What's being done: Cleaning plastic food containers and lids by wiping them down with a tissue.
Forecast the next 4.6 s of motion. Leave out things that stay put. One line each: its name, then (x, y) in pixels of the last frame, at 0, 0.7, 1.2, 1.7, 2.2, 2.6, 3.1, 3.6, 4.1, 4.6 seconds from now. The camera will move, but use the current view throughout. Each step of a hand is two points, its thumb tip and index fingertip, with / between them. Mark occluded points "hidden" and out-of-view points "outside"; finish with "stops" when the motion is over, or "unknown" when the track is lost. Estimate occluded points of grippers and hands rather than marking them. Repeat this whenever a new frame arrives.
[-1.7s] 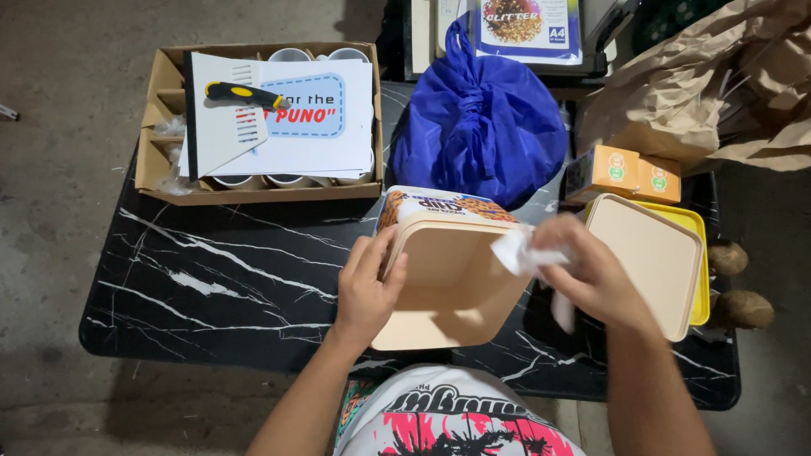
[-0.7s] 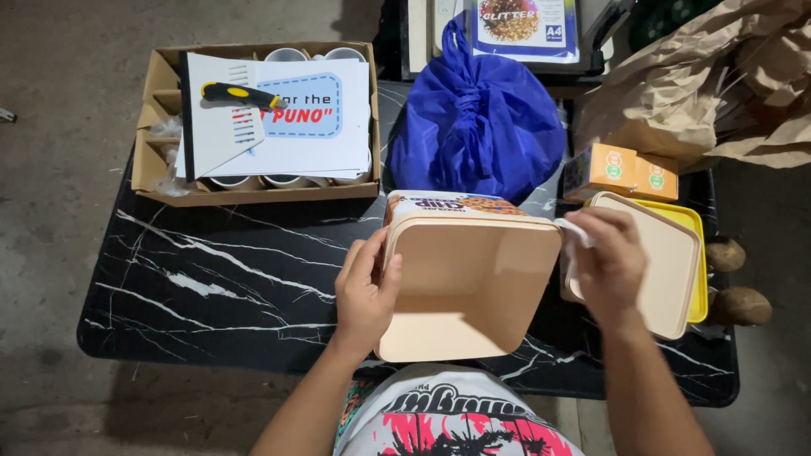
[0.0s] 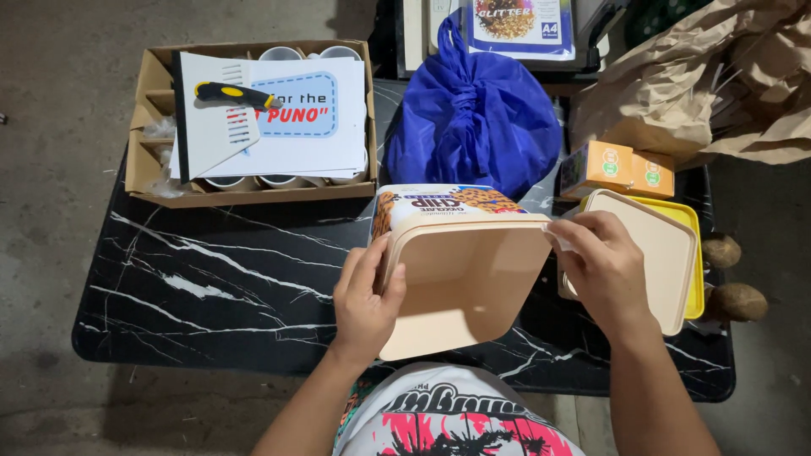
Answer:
beige plastic cookie tub: (456, 272) (457, 273) (460, 274) (455, 277) (453, 279) (449, 279) (436, 283) (434, 286) (426, 276) (429, 274)
white tissue: (559, 238) (554, 238) (554, 234) (528, 240) (495, 237) (485, 240) (442, 252) (486, 236) (512, 232) (515, 228)
left hand: (400, 267)/(386, 240) (408, 269)/(395, 241) (411, 269)/(399, 240) (414, 272)/(402, 243) (417, 273)/(405, 244) (418, 273)/(406, 247) (425, 278)/(419, 245) (413, 272)/(398, 233) (354, 273)/(346, 235) (357, 270)/(349, 229)
right hand: (553, 243)/(553, 224) (548, 240)/(543, 223) (543, 238)/(537, 224) (523, 245)/(513, 229) (496, 244)/(482, 231) (476, 249)/(470, 237) (458, 255)/(444, 242) (474, 246)/(476, 232) (503, 235)/(499, 228) (507, 235)/(508, 224)

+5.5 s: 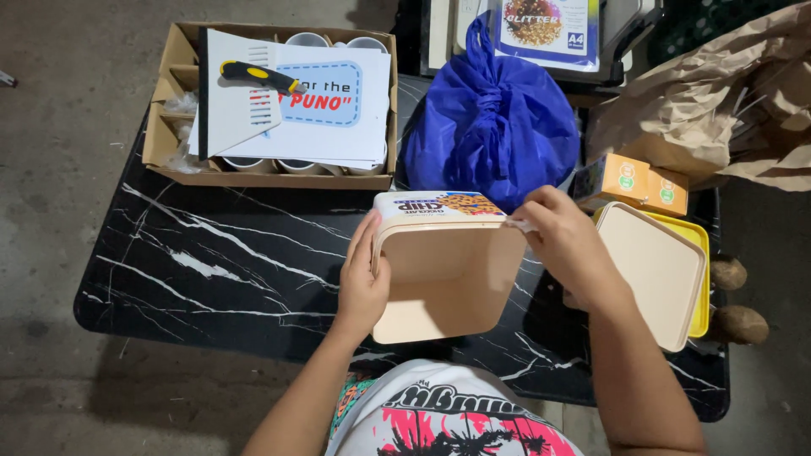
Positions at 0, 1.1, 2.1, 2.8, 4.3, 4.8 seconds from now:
white tissue: (521, 224) (521, 227) (510, 248) (543, 231) (520, 238) (485, 236)
left hand: (380, 257)/(377, 216) (390, 258)/(385, 216) (391, 258)/(385, 216) (394, 261)/(390, 215) (402, 270)/(399, 222) (401, 271)/(401, 221)
right hand: (519, 233)/(511, 220) (521, 237)/(515, 218) (519, 245)/(509, 219) (541, 238)/(534, 222) (517, 241)/(512, 226) (494, 251)/(476, 233)

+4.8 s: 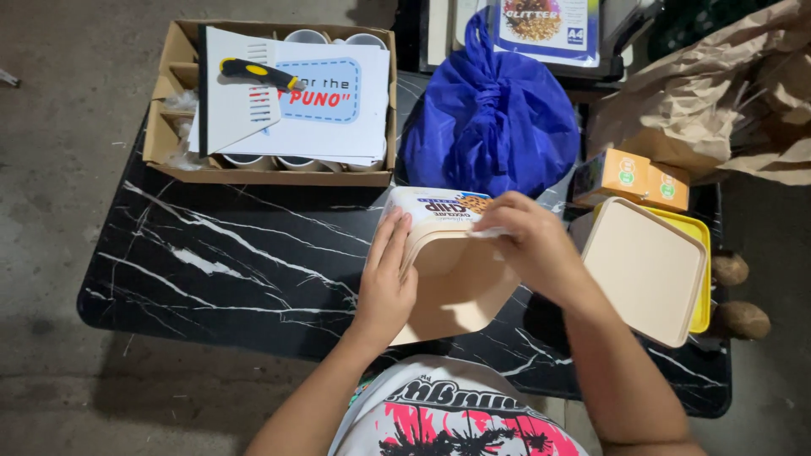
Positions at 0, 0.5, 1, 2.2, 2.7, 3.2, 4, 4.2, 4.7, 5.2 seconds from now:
beige plastic cookie tub: (450, 265) (464, 279) (470, 264) (460, 268) (458, 271) (453, 278) (445, 283) (448, 278) (458, 259) (459, 271)
white tissue: (489, 232) (471, 246) (535, 231) (538, 207) (508, 213) (486, 224) (506, 237) (512, 231) (505, 264) (449, 238)
left hand: (404, 266)/(405, 216) (425, 267)/(434, 221) (435, 287)/(413, 222) (397, 258)/(410, 216) (403, 256)/(408, 207) (408, 258)/(401, 202) (412, 258)/(389, 200) (409, 252)/(386, 197) (407, 246)/(379, 192) (429, 257)/(412, 199)
right hand: (498, 247)/(480, 229) (473, 239)/(463, 223) (524, 226)/(525, 207) (534, 216)/(525, 200) (506, 222)/(506, 206) (487, 232)/(484, 215) (497, 201)/(484, 195) (522, 209)/(502, 187) (529, 255)/(506, 249) (472, 247)/(452, 232)

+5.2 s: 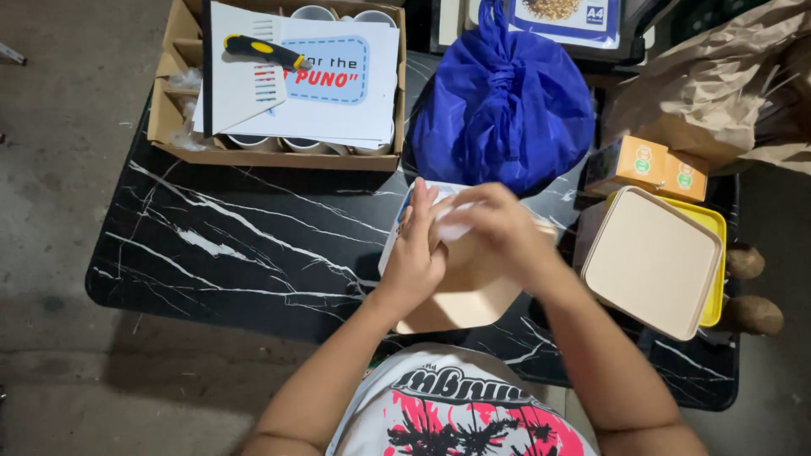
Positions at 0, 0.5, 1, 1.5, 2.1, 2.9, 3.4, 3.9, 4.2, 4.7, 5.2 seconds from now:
beige plastic cookie tub: (464, 257) (444, 244) (448, 246) (480, 218) (497, 206) (473, 220) (474, 222) (469, 215) (465, 216) (463, 216) (459, 223)
white tissue: (454, 223) (533, 209) (489, 234) (477, 230) hidden hidden hidden (472, 254) (498, 245) (472, 253) (445, 257)
left hand: (433, 241)/(416, 182) (417, 243)/(417, 191) (437, 243)/(426, 184) (404, 210)/(395, 167) (405, 210)/(411, 171) (454, 191)/(472, 179) (442, 214)/(460, 192) (419, 200)/(436, 176) (415, 198)/(433, 174) (411, 198)/(430, 173) (398, 197)/(419, 174)
right hand: (478, 232)/(457, 217) (541, 222)/(526, 206) (503, 239)/(488, 222) (486, 220)/(486, 211) (417, 216)/(414, 196) (481, 221)/(482, 198) (433, 256)/(430, 245) (471, 251)/(460, 236) (510, 244)/(503, 229) (467, 267)/(469, 257) (442, 197)/(442, 199)

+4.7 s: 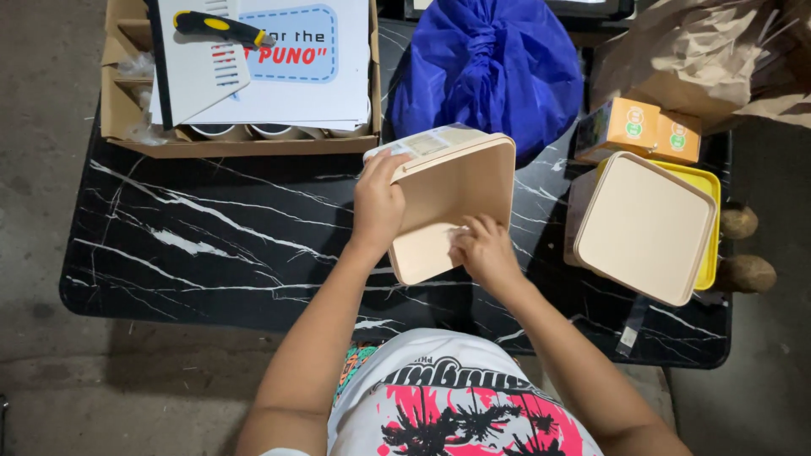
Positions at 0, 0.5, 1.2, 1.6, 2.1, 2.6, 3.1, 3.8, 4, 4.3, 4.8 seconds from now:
beige plastic cookie tub: (444, 201) (440, 208) (446, 202) (447, 201) (446, 219) (444, 242) (446, 242) (459, 242) (460, 236) (460, 225) (451, 224)
white tissue: (457, 237) (430, 242) (395, 248) (420, 227) (428, 258) hidden hidden (412, 238) hidden hidden hidden
left hand: (387, 185)/(405, 157) (374, 184)/(394, 158) (387, 187)/(406, 160) (383, 177)/(400, 153) (394, 164)/(413, 151) (393, 189)/(412, 178) (394, 191)/(411, 182) (409, 188)/(428, 178) (416, 186)/(438, 173) (425, 183)/(447, 170) (459, 196)/(473, 184)
right hand: (453, 251)/(455, 241) (423, 179)/(423, 181) (399, 250)/(397, 246) (432, 227)/(421, 215) (435, 268)/(427, 257) (406, 248)/(396, 247) (435, 278)/(426, 274) (430, 249)/(431, 244) (415, 276)/(415, 272) (436, 251)/(435, 249) (453, 222)/(451, 194)

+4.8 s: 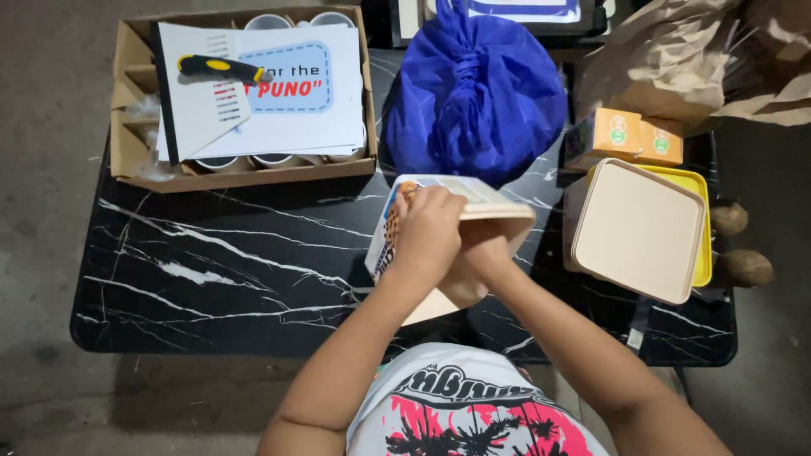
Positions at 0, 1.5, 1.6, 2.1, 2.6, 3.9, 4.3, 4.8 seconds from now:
beige plastic cookie tub: (446, 243) (420, 129) (420, 138) (451, 168) (448, 182) (502, 174) (452, 57) (484, 143)
white tissue: hidden (486, 245) (518, 218) (582, 193) (590, 195) hidden (444, 244) (588, 201)
left hand: (452, 216)/(464, 204) (318, 206)/(332, 145) (297, 189)/(299, 137) (330, 195)/(325, 148) (335, 197)/(333, 160) (428, 234)/(458, 203) (411, 199)/(412, 166) (343, 184)/(343, 132)
right hand: (450, 240)/(447, 213) (497, 251)/(490, 241) (522, 229)/(516, 215) (586, 202)/(585, 176) (596, 206)/(595, 178) (412, 237)/(404, 187) (450, 245)/(443, 229) (582, 184)/(574, 168)

